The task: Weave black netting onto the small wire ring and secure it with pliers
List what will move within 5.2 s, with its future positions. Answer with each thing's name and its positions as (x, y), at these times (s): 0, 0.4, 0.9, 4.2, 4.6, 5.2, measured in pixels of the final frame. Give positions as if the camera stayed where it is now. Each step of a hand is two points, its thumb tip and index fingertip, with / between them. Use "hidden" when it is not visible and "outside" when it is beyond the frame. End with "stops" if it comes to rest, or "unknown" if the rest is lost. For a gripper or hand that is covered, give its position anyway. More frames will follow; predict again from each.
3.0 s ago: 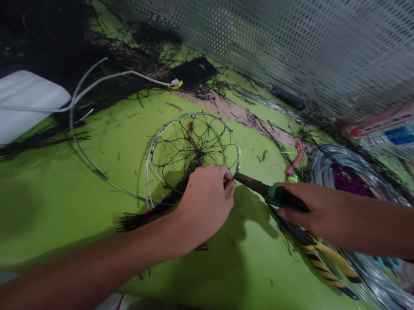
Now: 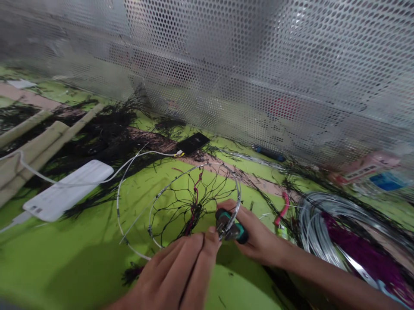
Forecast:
green and black pliers: (231, 227) (240, 233) (255, 254) (239, 239) (251, 245) (251, 252)
right hand: (235, 235)/(215, 214) (237, 243)/(228, 231) (251, 279)/(252, 272) (251, 242)/(227, 218) (258, 262)/(235, 232) (256, 277)/(252, 271)

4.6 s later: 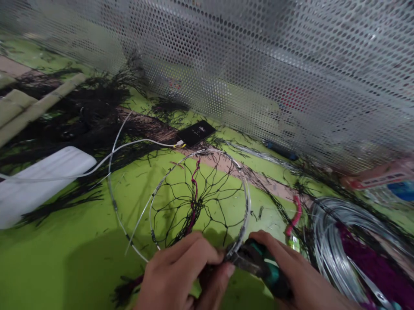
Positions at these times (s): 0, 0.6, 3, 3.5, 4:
green and black pliers: (263, 265) (259, 269) (252, 257) (255, 264) (255, 256)
right hand: (270, 286)/(243, 247) (265, 301)/(260, 293) (266, 251)/(239, 222) (268, 266)/(239, 229) (255, 266)/(239, 239)

